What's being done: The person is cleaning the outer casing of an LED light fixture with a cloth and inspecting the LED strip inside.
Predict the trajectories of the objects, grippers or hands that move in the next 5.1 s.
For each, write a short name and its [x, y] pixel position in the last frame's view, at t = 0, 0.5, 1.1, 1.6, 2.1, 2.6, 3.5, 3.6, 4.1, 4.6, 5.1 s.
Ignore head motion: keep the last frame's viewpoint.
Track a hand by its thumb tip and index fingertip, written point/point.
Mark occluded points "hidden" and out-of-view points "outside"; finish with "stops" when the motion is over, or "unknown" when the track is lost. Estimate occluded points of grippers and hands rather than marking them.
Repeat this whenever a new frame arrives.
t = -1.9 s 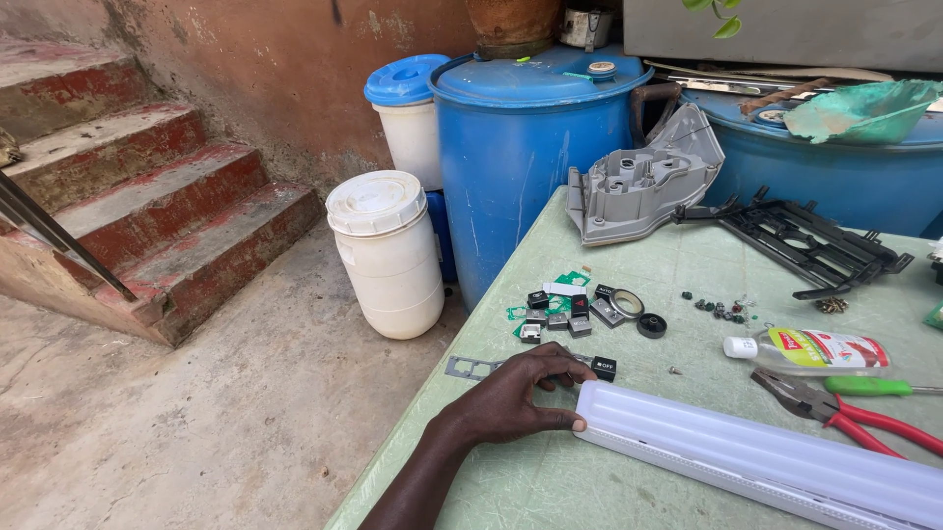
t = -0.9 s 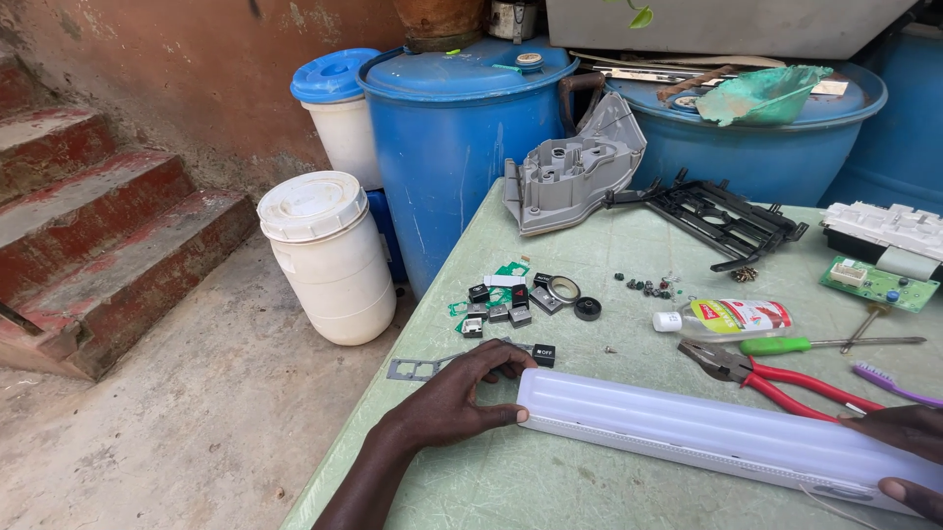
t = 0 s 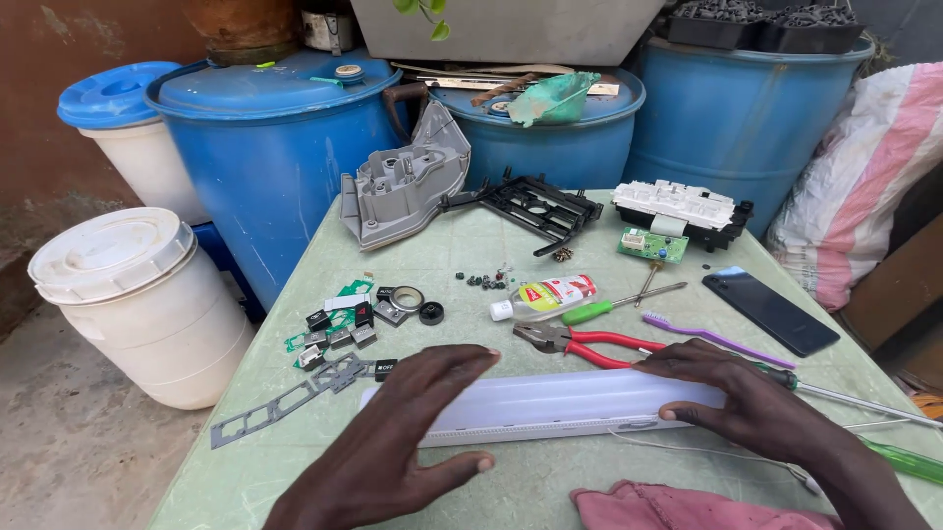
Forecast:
long white LED light fixture: [542, 406] [556, 413] [553, 411] [552, 411] [551, 412] [573, 410] [575, 407] [565, 408] stops
left hand: [492, 458]/[502, 359] [565, 437]/[568, 365] [553, 443]/[558, 368] [565, 429]/[565, 369] [573, 428]/[572, 371] [581, 419]/[574, 371] [578, 433]/[570, 370] stops
right hand: [662, 411]/[631, 366] [755, 395]/[714, 359] [739, 415]/[707, 361] [739, 404]/[707, 357] [749, 409]/[709, 360] [729, 428]/[703, 367] [727, 412]/[703, 364] [724, 405]/[698, 365] [731, 411]/[698, 374] [726, 411]/[693, 364] [608, 433]/[606, 421]

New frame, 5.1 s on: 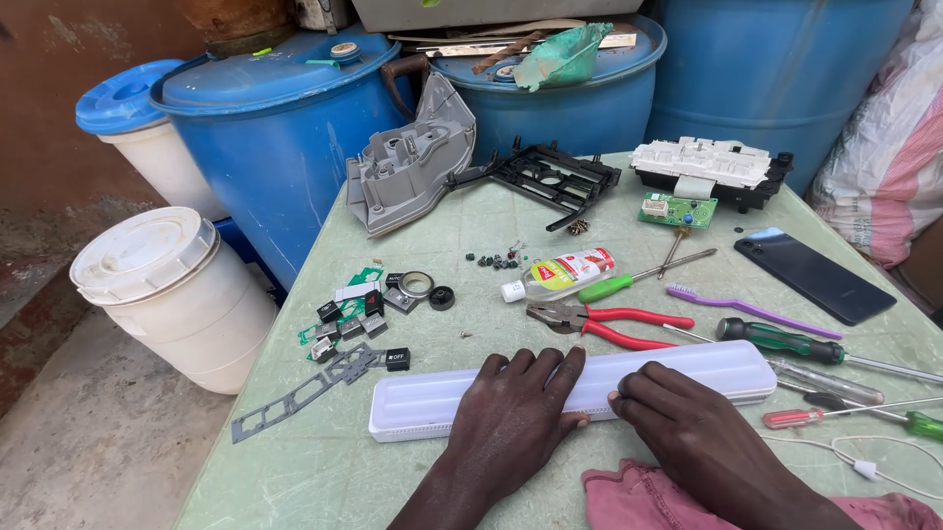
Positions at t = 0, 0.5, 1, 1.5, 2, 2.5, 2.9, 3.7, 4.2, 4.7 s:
long white LED light fixture: [572, 392] [563, 392] [566, 394] [569, 398] [564, 413] [567, 408] [566, 408] [573, 409] stops
left hand: [590, 418]/[577, 352] [583, 417]/[575, 355] [582, 427]/[565, 372] [579, 440]/[573, 358] [608, 442]/[547, 390] [611, 442]/[557, 385] [606, 426]/[560, 396] [611, 428]/[567, 389] [408, 443]/[415, 403] [402, 446]/[408, 413]
right hand: [621, 420]/[618, 406] [633, 412]/[616, 391] [680, 411]/[661, 343] [646, 421]/[640, 358] [641, 436]/[656, 380] [638, 430]/[626, 362] [640, 418]/[629, 369] [648, 414]/[636, 371] [658, 411]/[637, 359] [660, 411]/[643, 357]

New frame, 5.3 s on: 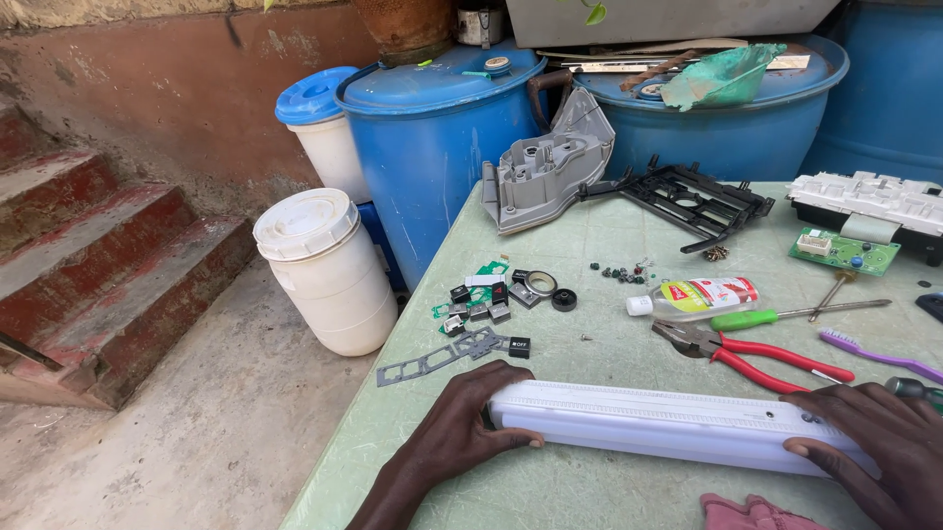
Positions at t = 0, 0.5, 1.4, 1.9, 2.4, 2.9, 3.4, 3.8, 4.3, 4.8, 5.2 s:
long white LED light fixture: [710, 431] [708, 426] [718, 428] [699, 425] [703, 427] [681, 431] [675, 430] [679, 429] [681, 429] [683, 427] [676, 423]
left hand: [546, 443]/[536, 385] [525, 426]/[531, 375] [567, 440]/[554, 380] [738, 436]/[706, 406] [742, 437]/[714, 403] [730, 441]/[706, 401] [727, 441]/[704, 398] [741, 449]/[717, 391] [840, 445]/[812, 409] [829, 466]/[785, 398] [720, 469]/[679, 398]
right hand: [797, 445]/[786, 398] [798, 445]/[784, 397] [797, 448]/[785, 391] [793, 445]/[780, 395] [798, 446]/[777, 403] [934, 491]/[898, 394] [928, 485]/[900, 405] [905, 471]/[875, 397] [906, 453]/[872, 402] [911, 446]/[870, 394] [902, 444]/[864, 396]

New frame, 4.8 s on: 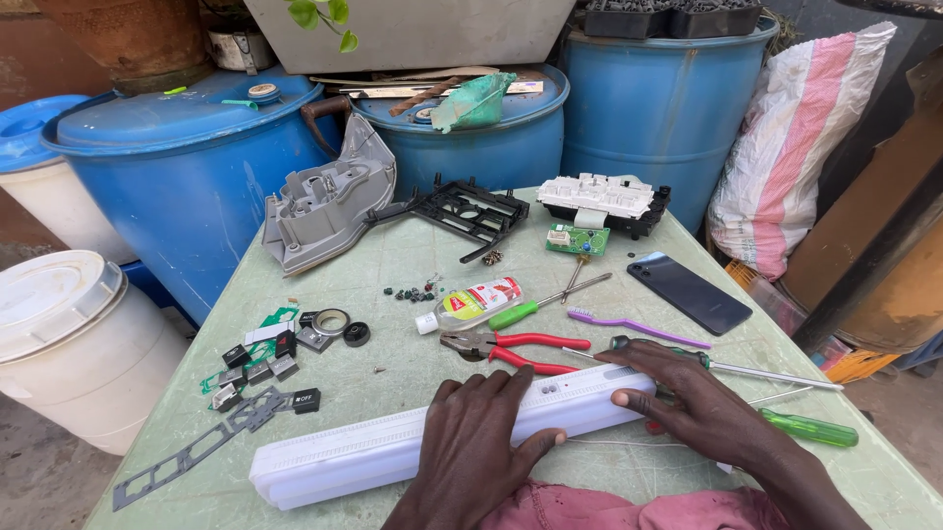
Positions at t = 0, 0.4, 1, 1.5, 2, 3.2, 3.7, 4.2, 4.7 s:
long white LED light fixture: [461, 434] [457, 432] [461, 395] [518, 396] [528, 404] [518, 417] [510, 422] stops
left hand: [565, 432]/[533, 381] [499, 462]/[458, 406] [498, 406]/[452, 376] [529, 380]/[504, 416] [536, 380]/[519, 419] [509, 409]/[510, 413] [469, 468]/[462, 476] [331, 497]/[333, 467] outside
right hand: [617, 395]/[594, 358] [610, 395]/[588, 361] [613, 370]/[639, 268] [611, 337]/[605, 340] [600, 345]/[602, 345] [577, 370]/[603, 347] [570, 379]/[592, 342] [566, 378]/[591, 353] [571, 378]/[587, 359]

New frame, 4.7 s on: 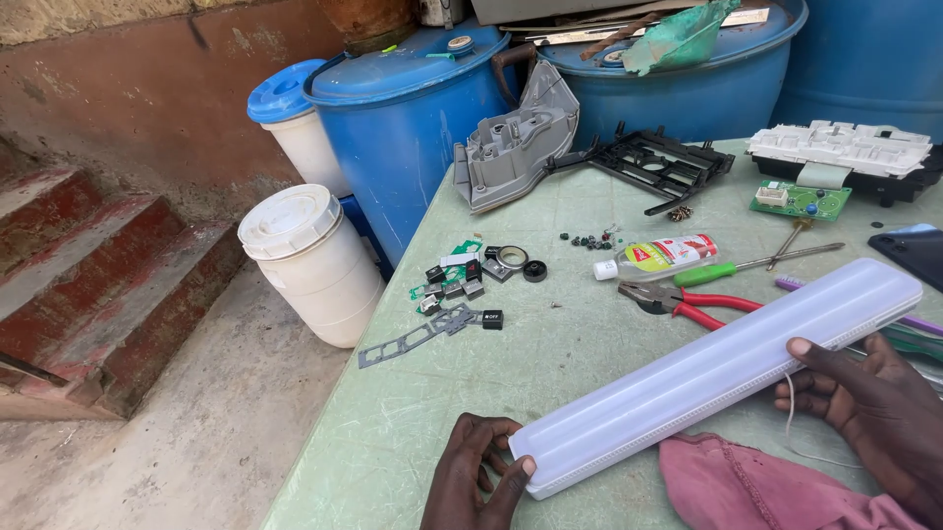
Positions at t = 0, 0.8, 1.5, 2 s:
long white LED light fixture: [722, 375] [752, 352] [731, 346] [672, 359]
left hand: [531, 462]/[527, 433] [712, 424]/[684, 333] [681, 411]/[661, 317] [651, 405]/[646, 311]
right hand: [797, 346]/[821, 330] [922, 292]/[860, 315] outside/[881, 297] outside/[875, 348]

